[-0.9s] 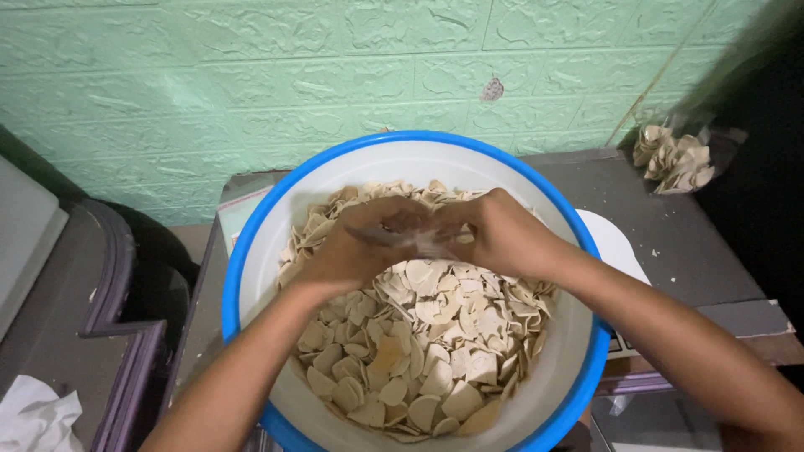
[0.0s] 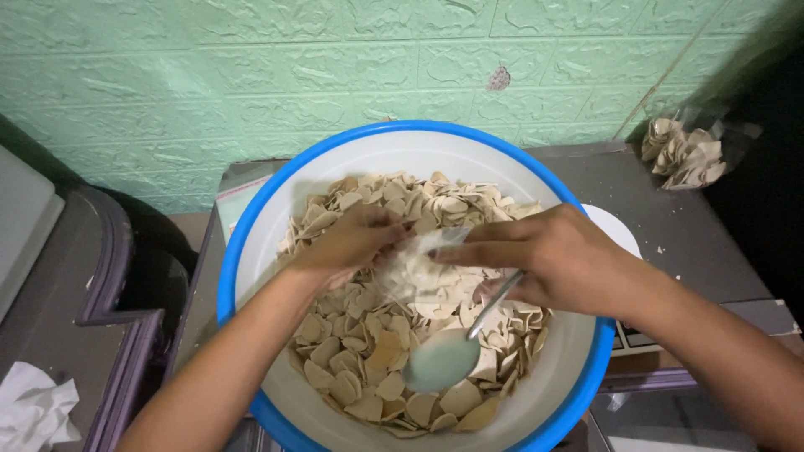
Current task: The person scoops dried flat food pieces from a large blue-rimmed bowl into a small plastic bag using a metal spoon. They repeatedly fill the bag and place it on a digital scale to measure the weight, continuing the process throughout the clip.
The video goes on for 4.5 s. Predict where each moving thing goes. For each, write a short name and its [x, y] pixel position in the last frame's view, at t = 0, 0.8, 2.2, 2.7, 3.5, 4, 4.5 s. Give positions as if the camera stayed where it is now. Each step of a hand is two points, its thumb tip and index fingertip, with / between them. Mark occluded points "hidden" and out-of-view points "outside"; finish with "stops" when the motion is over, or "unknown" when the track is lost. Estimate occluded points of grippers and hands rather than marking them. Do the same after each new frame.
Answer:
small clear plastic bag: [418, 261] [437, 230] [410, 231] [408, 225] [406, 227] [402, 214] [405, 220]
metal spoon: [467, 336] [477, 297] [495, 209] [529, 236] [486, 246] [468, 249] [489, 237]
left hand: [406, 231]/[406, 235] [395, 225]/[397, 225] [411, 265]/[412, 205] [409, 260]/[410, 197] [410, 260]/[400, 219] [411, 240]/[389, 211] [412, 250]/[391, 214]
right hand: [468, 301]/[443, 261] [550, 238]/[466, 228] [538, 214]/[533, 196] [569, 208]/[574, 221] [521, 243]/[518, 230] [503, 242]/[503, 234] [519, 234]/[516, 230]

